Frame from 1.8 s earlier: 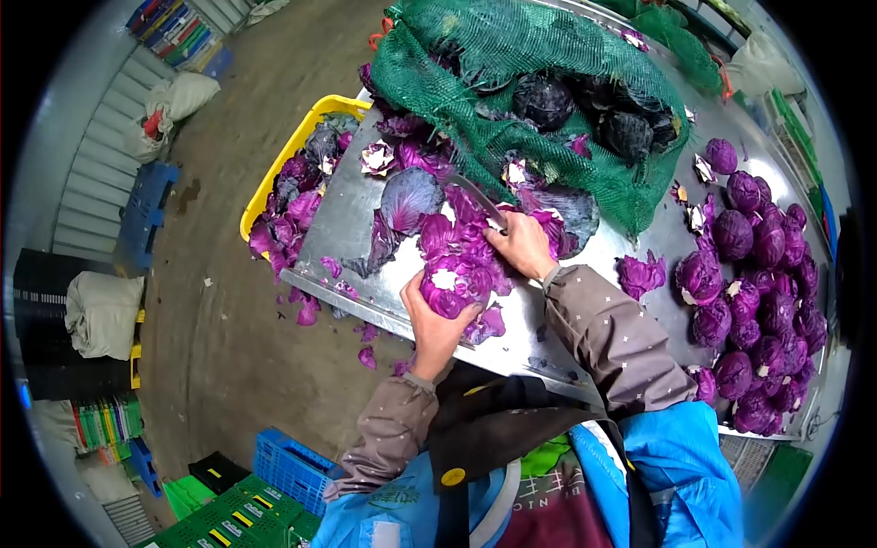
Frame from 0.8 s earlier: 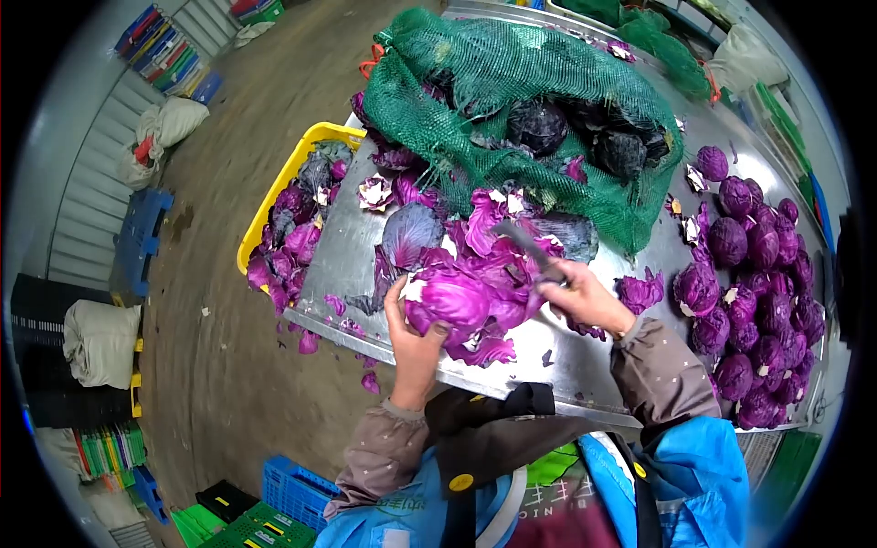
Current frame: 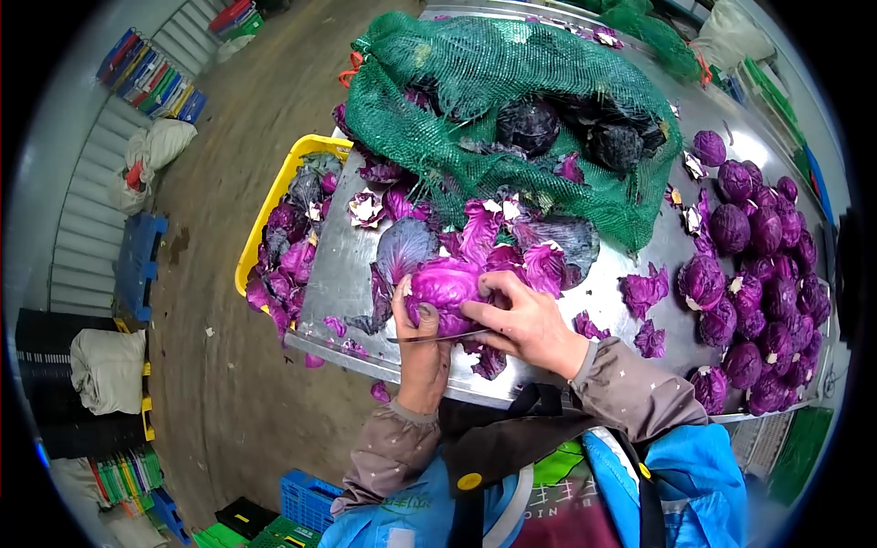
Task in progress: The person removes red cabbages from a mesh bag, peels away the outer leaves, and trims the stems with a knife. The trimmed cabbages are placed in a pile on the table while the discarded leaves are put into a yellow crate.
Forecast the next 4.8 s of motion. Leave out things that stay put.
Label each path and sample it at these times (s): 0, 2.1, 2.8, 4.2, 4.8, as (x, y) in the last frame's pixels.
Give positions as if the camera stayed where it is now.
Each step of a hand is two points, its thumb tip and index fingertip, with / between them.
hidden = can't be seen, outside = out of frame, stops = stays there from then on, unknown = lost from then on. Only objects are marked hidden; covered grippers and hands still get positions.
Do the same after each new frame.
curved knife: (449, 337) (550, 257) (759, 383) (673, 213) (464, 224)
red cabbage: (445, 295) (495, 309) (742, 365) (740, 358) (740, 358)
red cabbage: (615, 145) (615, 145) (615, 145) (629, 253) (454, 277)
left hand: (423, 303)/(409, 275) (489, 316)/(509, 284) (602, 257)/(600, 226) (629, 264)/(604, 245) (444, 320)/(432, 310)
right hand: (478, 335)/(467, 305) (535, 322)/(546, 250) (749, 378)/(748, 377) (665, 247)/(666, 207) (463, 266)/(471, 231)

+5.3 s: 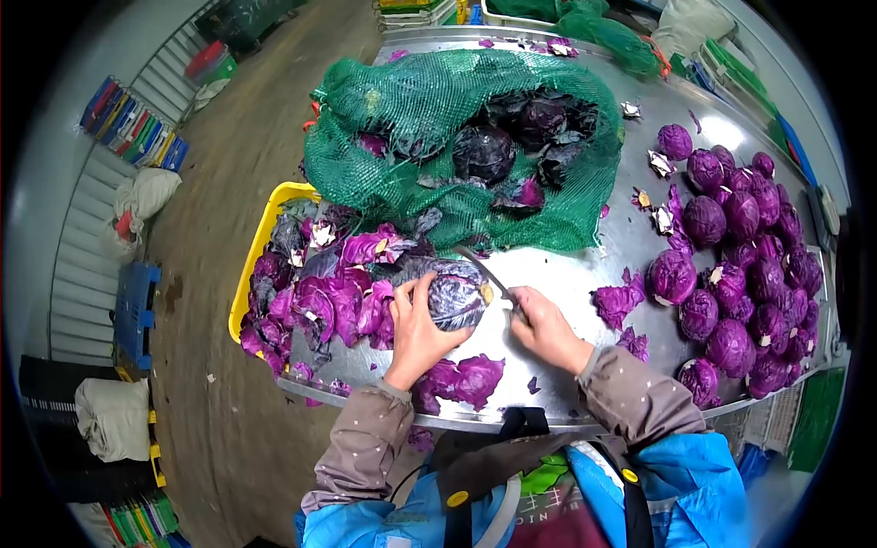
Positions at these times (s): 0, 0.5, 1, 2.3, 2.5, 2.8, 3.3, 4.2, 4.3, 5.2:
curved knife: (495, 281) (501, 266) (492, 287) (503, 265) (503, 271) (507, 306) (466, 300) (483, 298) (474, 305) (506, 267)
red cabbage: (452, 295) (457, 278) (446, 317) (483, 309) (468, 318) (463, 329) (466, 323) (468, 322) (468, 320) (443, 324)
left hand: (466, 329)/(429, 274) (479, 280)/(435, 248) (455, 355)/(422, 298) (505, 337)/(465, 293) (468, 349)/(444, 294) (481, 347)/(429, 308) (492, 339)/(438, 300) (494, 341)/(441, 294) (494, 339)/(444, 290) (451, 347)/(401, 308)
right hand: (512, 319)/(507, 296) (514, 292)/(506, 276) (509, 316)/(510, 303) (513, 283)/(516, 271) (501, 292)/(507, 281) (513, 327)/(516, 317) (490, 318)/(472, 290) (505, 322)/(493, 295) (501, 334)/(487, 305) (501, 293)/(504, 283)

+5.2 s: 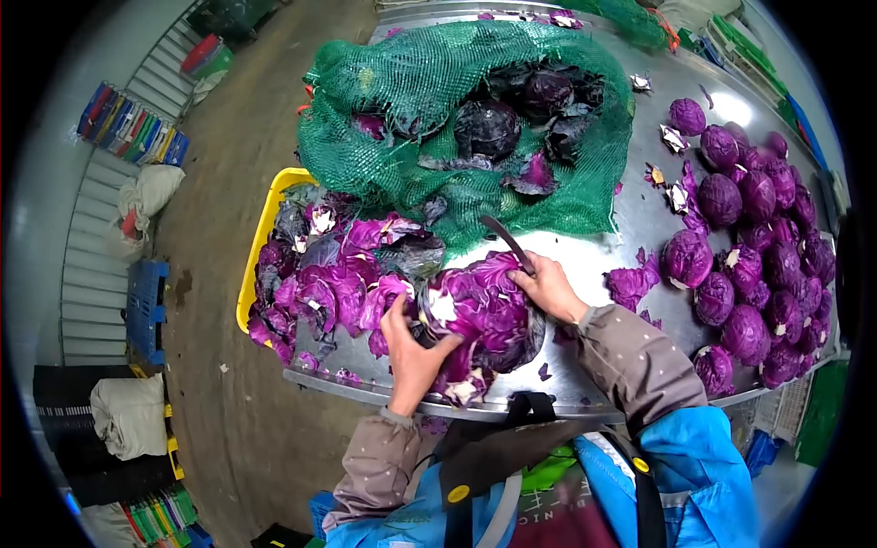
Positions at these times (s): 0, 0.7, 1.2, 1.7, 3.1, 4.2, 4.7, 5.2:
curved knife: (514, 248) (479, 265) (509, 251) (468, 280) (472, 330) (495, 302) (461, 312) (462, 311)
red cabbage: (449, 310) (475, 295) (458, 316) (467, 307) (467, 338) (469, 345) (454, 325) (453, 331)
heap of loose cabbage leaves: (502, 315) (490, 385) stops
left hand: (457, 335)/(404, 295) (494, 311)/(445, 275) (470, 337)/(425, 286) (492, 322)/(440, 284) (492, 369)/(452, 314) (485, 363)/(443, 314) (479, 360)/(453, 316) (476, 350)/(428, 310)
right hand: (509, 275)/(513, 265) (503, 286)/(485, 259) (514, 276)/(524, 262) (499, 291)/(474, 274) (494, 359)/(493, 313) (502, 327)/(500, 320) (475, 347)/(475, 314) (482, 354)/(482, 278)

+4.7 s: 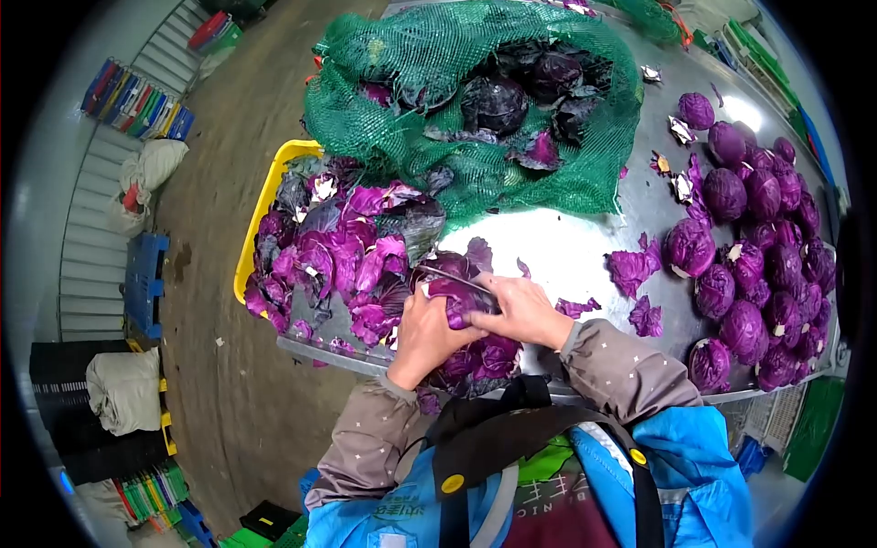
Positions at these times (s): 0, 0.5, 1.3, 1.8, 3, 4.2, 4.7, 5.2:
curved knife: (459, 281) (461, 277) (434, 280) (507, 217) (496, 241) (751, 403) (773, 317) (557, 87)
red cabbage: (452, 295) (452, 298) (426, 320) (423, 320) (439, 289) (753, 380) (779, 366) (765, 377)
heap of loose cabbage leaves: (486, 356) (486, 356) (486, 356) (486, 356) (486, 356) (491, 266) (361, 240) (280, 247)
left hand: (476, 332)/(451, 286) (473, 321)/(426, 277) (434, 348)/(395, 283) (420, 345)/(386, 277) (371, 285)/(426, 270) (584, 333)/(596, 292) (386, 283)/(378, 253) (479, 137)/(482, 123)
right hand: (472, 317)/(473, 284) (479, 323)/(482, 245) (465, 311)/(460, 284) (512, 253)/(528, 248) (489, 266)/(475, 269) (764, 394)/(750, 396) (776, 309)/(776, 306) (559, 107)/(557, 97)

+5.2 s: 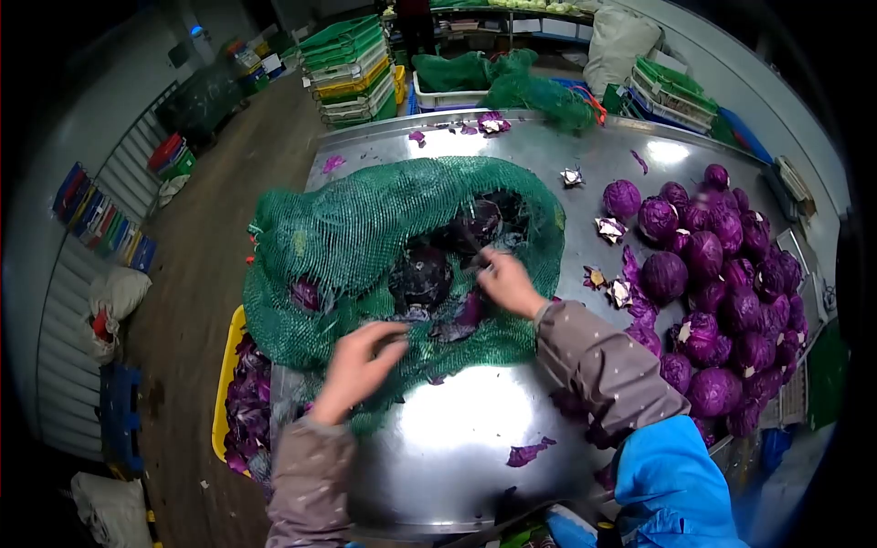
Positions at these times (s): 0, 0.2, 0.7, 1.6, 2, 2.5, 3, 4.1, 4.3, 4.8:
curved knife: (476, 249) (488, 254) (526, 268) (475, 433) (465, 435) (452, 436) (402, 447) (418, 436) (462, 390) (401, 438)
red cabbage: hidden (511, 269) (483, 291) (422, 445) (432, 442) (402, 473) (385, 476) (364, 481) (359, 482) (369, 472)
left hand: (403, 346)/(404, 328) (486, 281)/(474, 269) (479, 302)/(437, 282) (441, 442)/(396, 408) (467, 445)/(425, 422) (425, 469)/(371, 448) (413, 465)/(364, 440) (387, 477)/(352, 460) (376, 473)/(351, 457) (363, 461)/(362, 447)
right hand: (479, 271)/(477, 258) (529, 250)/(542, 258) (516, 300)/(510, 280) (481, 450)/(479, 436) (479, 426)/(468, 407) (455, 450)/(462, 434) (438, 464)/(415, 447) (431, 461)/(427, 446) (467, 417)/(473, 401) (412, 463)/(410, 434)

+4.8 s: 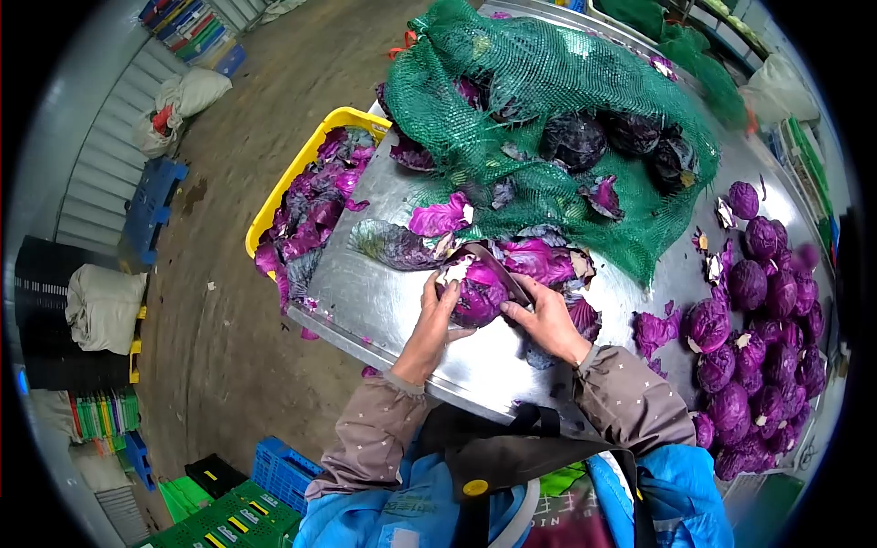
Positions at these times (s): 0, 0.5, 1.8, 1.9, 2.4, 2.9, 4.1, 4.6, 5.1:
curved knife: (502, 275) (545, 235) (680, 215) (685, 214) (598, 261) (542, 322) (481, 285) (502, 244) (523, 268)
red cabbage: (473, 290) (224, 187) hidden hidden hidden hidden hidden hidden hidden
red cabbage: (673, 162) (673, 162) (654, 193) (666, 189) (561, 277) (498, 296) (477, 314) (463, 314) (485, 299)
left hand: (454, 282)/(447, 272) (236, 234)/(181, 205) (660, 164)/(645, 163) (668, 180)/(647, 156) (540, 318)/(535, 228) (507, 321)/(462, 263) (488, 331)/(452, 280) (460, 341)/(441, 280) (476, 342)/(434, 295)
right hand: (503, 307)/(510, 277) (527, 279)/(527, 250) (679, 190)/(669, 190) (691, 195)/(672, 219) (612, 269)/(569, 285) (547, 343)/(549, 326) (509, 309)/(492, 279) (500, 277)/(504, 261) (523, 297)/(534, 290)

